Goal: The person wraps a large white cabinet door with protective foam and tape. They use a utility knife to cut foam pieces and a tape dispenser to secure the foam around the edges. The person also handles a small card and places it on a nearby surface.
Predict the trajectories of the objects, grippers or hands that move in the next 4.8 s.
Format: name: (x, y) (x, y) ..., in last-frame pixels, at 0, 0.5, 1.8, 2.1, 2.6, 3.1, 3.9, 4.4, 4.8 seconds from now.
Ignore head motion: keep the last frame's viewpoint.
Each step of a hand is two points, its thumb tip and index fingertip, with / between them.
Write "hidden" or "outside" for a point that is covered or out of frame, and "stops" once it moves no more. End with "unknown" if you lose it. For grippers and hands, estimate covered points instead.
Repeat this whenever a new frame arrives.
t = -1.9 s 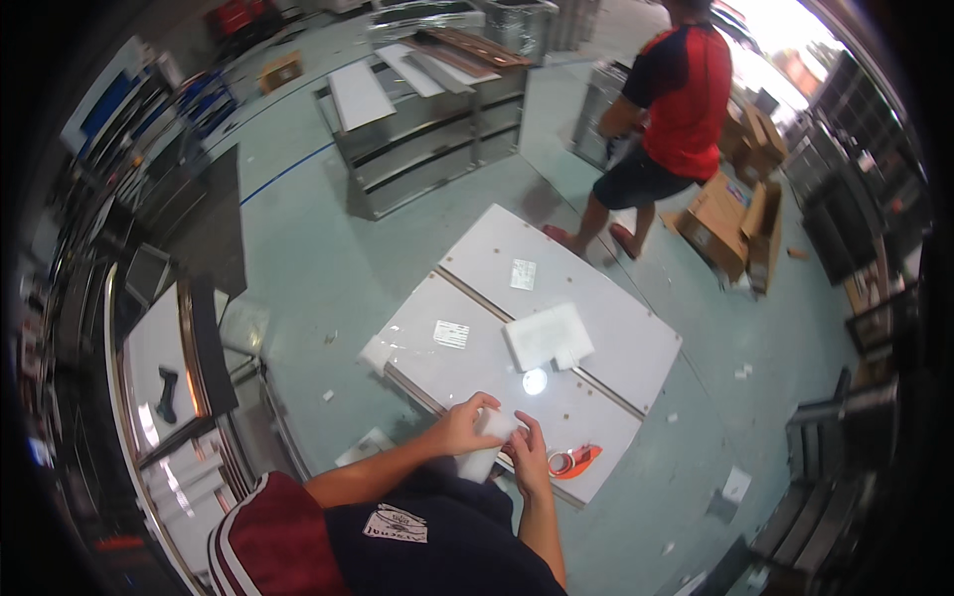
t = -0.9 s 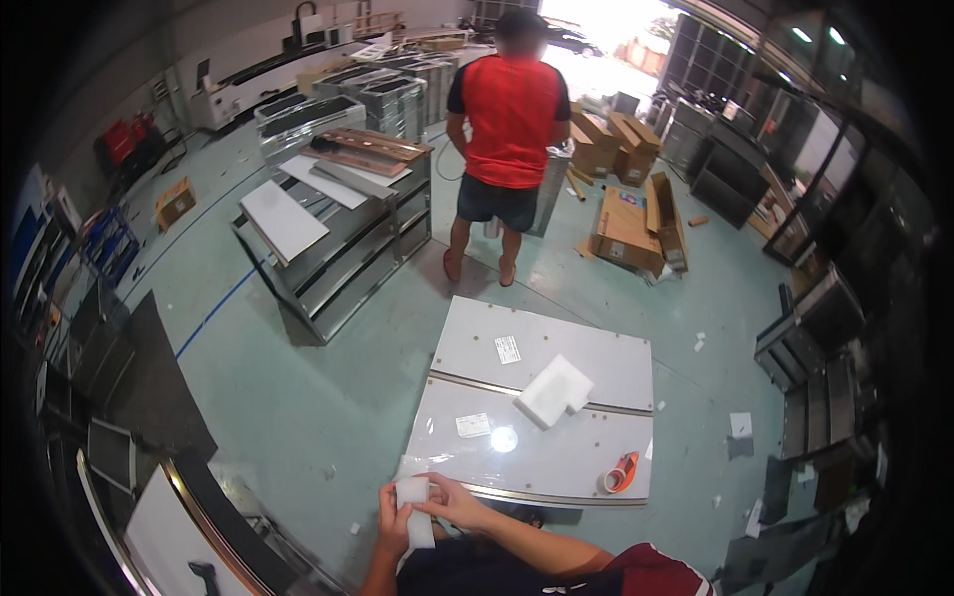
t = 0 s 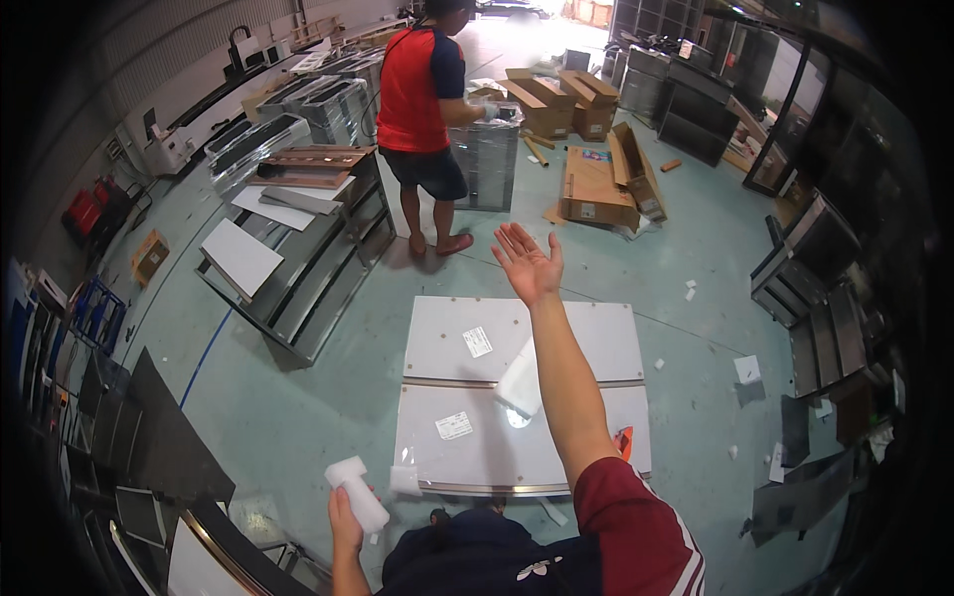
small white foam piece: (358, 495) (362, 489) (410, 437) (384, 450) (376, 488) (383, 522) outside outside (498, 593)
left hand: (339, 488)/(351, 480) (346, 479)/(348, 491) (401, 426)/(413, 417) (379, 436)/(399, 434) (385, 474)/(392, 476) (374, 514)/(400, 512) (389, 595)/(418, 589) (428, 594)/(459, 593) (497, 588)/(527, 577)
right hand: (551, 237)/(514, 228) (375, 492)/(369, 489) (393, 447)/(411, 442) (362, 452)/(377, 456) (352, 486)/(370, 491) (362, 528)/(371, 529) outside outside outside

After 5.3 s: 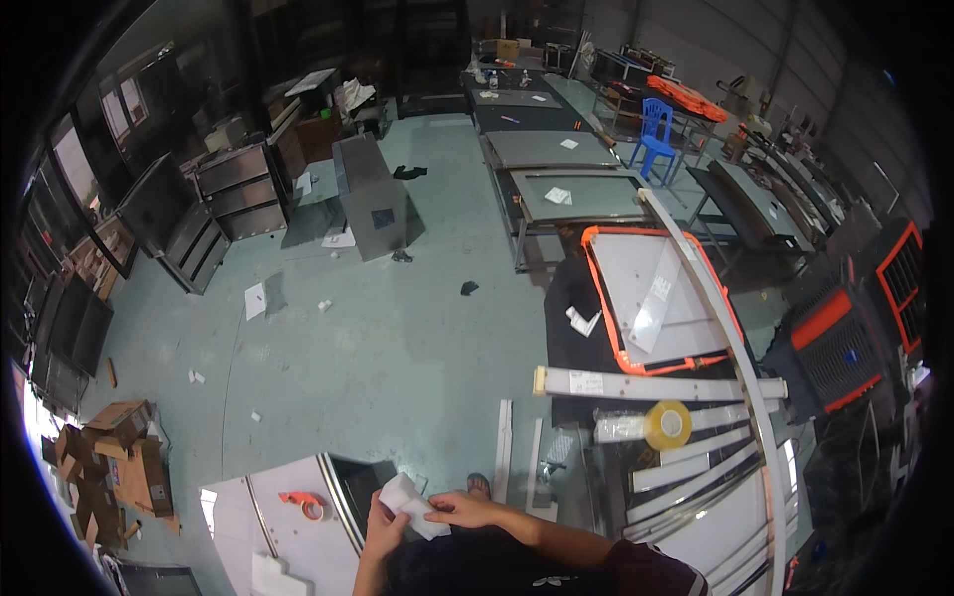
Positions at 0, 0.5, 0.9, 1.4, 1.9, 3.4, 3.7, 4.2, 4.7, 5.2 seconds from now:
small white foam piece: (413, 507) (411, 373) (413, 250) (443, 202) (429, 181) (421, 183) (420, 184) (417, 192) stops
left hand: (407, 515)/(392, 486) (403, 365)/(387, 349) (411, 245)/(415, 242) (445, 199)/(452, 196) (441, 176)/(444, 176) (437, 187)/(439, 185) (432, 189)/(434, 189) (431, 193)/(433, 195) stops
right hand: (425, 516)/(429, 517) (419, 377)/(421, 389) (419, 245)/(422, 255) (451, 186)/(458, 187) (438, 168)/(446, 170) (429, 161)/(436, 165) (423, 167)/(432, 168) (423, 173)/(429, 176) stops

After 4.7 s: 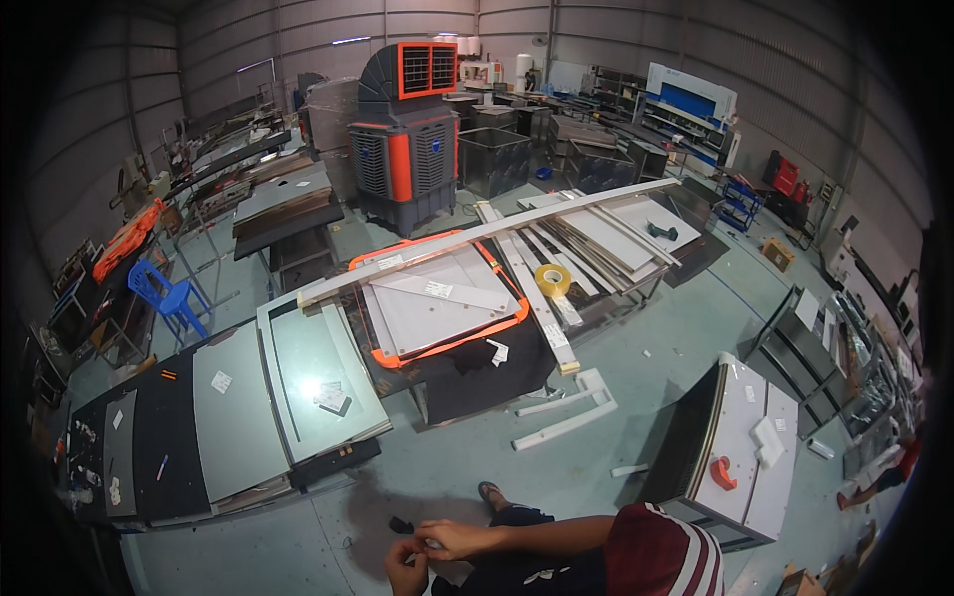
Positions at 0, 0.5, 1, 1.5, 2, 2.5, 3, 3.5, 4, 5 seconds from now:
small white foam piece: (443, 562) (445, 562) (441, 557) (442, 557) (444, 559) (444, 552) (439, 556) (443, 568) (452, 551) (437, 446)
left hand: (414, 551)/(417, 548) (420, 551)/(418, 548) (417, 547)/(414, 543) (417, 549)/(415, 541) (420, 547)/(416, 544) (423, 546)/(420, 542) (419, 547)/(414, 538) (423, 555)/(423, 543) (430, 539)/(432, 528) (429, 453)/(429, 459)
right hand: (429, 555)/(421, 544) (430, 554)/(423, 543) (429, 549)/(421, 540) (430, 556)/(419, 540) (434, 555)/(420, 541) (433, 551)/(429, 540) (425, 557)/(422, 545) (426, 567)/(417, 557) (434, 541)/(431, 536) (434, 442)/(439, 438)

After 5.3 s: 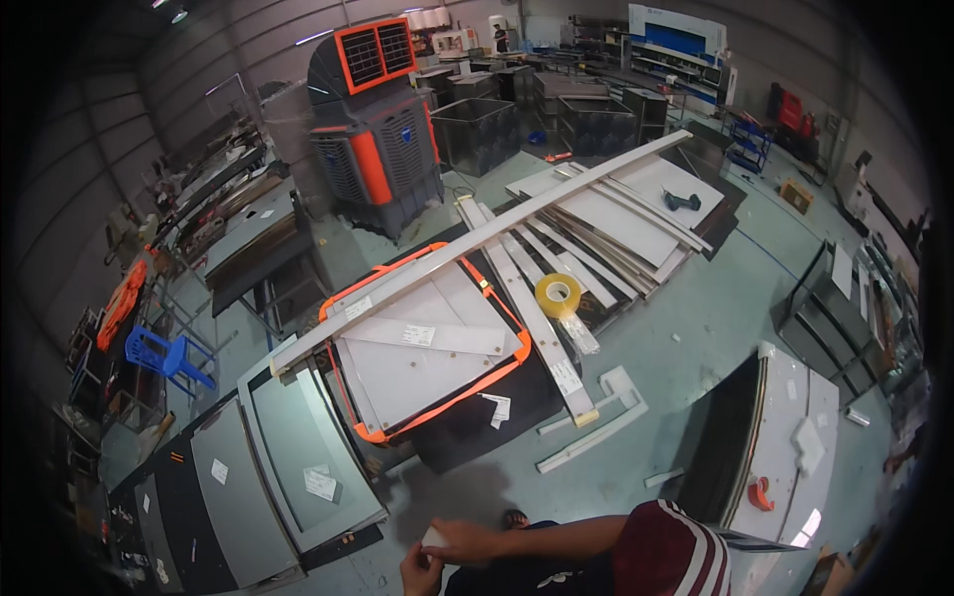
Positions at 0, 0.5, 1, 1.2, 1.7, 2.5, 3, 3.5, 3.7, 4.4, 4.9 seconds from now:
small white foam piece: (437, 545) (445, 531) (457, 530) (460, 535) (437, 556) outside outside (618, 595) (646, 590) outside (729, 588)
left hand: (433, 550)/(436, 550) (443, 537)/(445, 535) (453, 538)/(456, 538) (457, 543)/(457, 541) (439, 558)/(434, 552) outside outside outside/(627, 585) (653, 592)/(655, 581) outside (638, 583)/(637, 564)
right hand: (424, 551)/(435, 533) (433, 534)/(445, 520) (452, 538)/(456, 518) (457, 540)/(459, 521) (429, 560)/(432, 544) outside outside (650, 595)/(645, 590) (678, 593)/(671, 588) outside (723, 593)/(738, 589)

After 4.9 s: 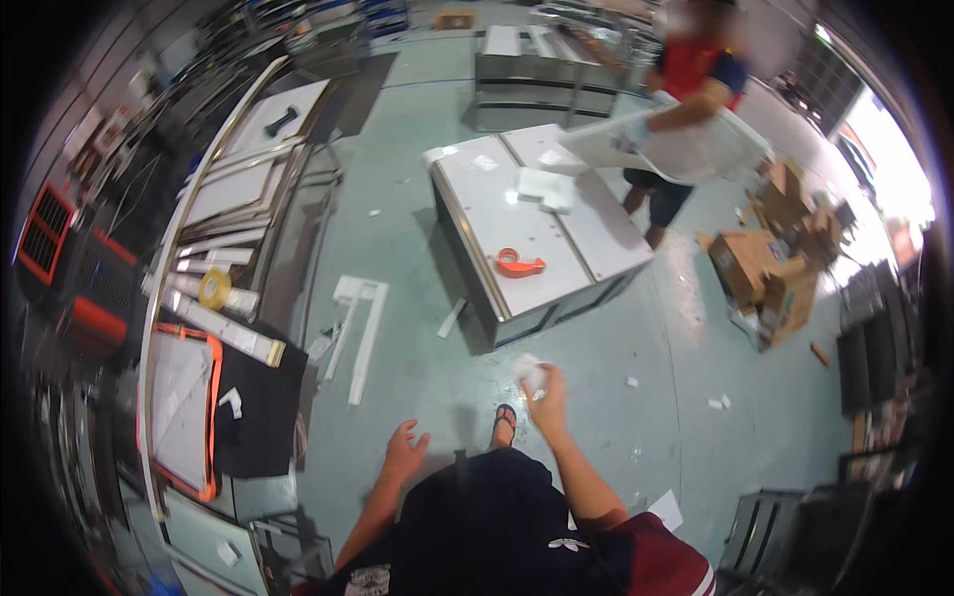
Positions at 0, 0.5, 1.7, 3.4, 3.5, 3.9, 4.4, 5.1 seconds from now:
small white foam piece: (531, 375) (541, 312) stops
large white foam sheet: (656, 145) (656, 145) (656, 145) (650, 89) (655, 88) (659, 95) (684, 54) (386, 216)
left hand: (426, 440)/(411, 425) (397, 502)/(395, 516) (358, 366)/(360, 373) (251, 226)/(252, 230) (243, 209)/(246, 212) (223, 97)/(235, 92) (361, 353)/(351, 367) (337, 366)/(341, 373)
right hand: (524, 386)/(542, 369) (550, 394)/(561, 392) (674, 265)/(655, 252) (647, 154)/(675, 135) (651, 154)/(677, 136) (673, 164)/(699, 154) (608, 190)/(632, 173) (571, 224)/(569, 196)

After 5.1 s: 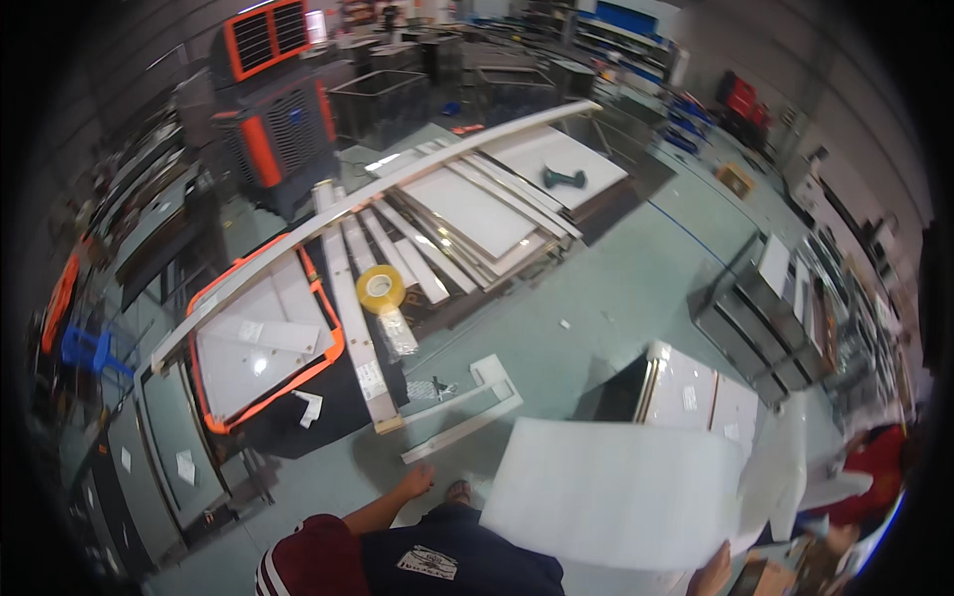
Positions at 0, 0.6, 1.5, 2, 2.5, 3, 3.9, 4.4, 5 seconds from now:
large white foam sheet: (614, 492) (499, 437) (706, 462) (694, 466) (717, 464) (734, 376) (698, 256) (696, 259) (689, 221)
left hand: (431, 468)/(426, 467) (441, 449)/(435, 455) (518, 379)/(511, 388) (691, 386)/(704, 347) (688, 400)/(695, 399) (700, 340)/(710, 348) (647, 263)/(634, 271) (602, 111)/(616, 115) (633, 129)/(643, 131)
right hand: (701, 558)/(722, 539) (528, 511)/(539, 509) (679, 481)/(672, 479) (656, 453)/(649, 453) (659, 472)/(653, 470) (690, 384)/(707, 379) (655, 249)/(653, 250) (685, 247)/(686, 255) (703, 225)/(702, 230)

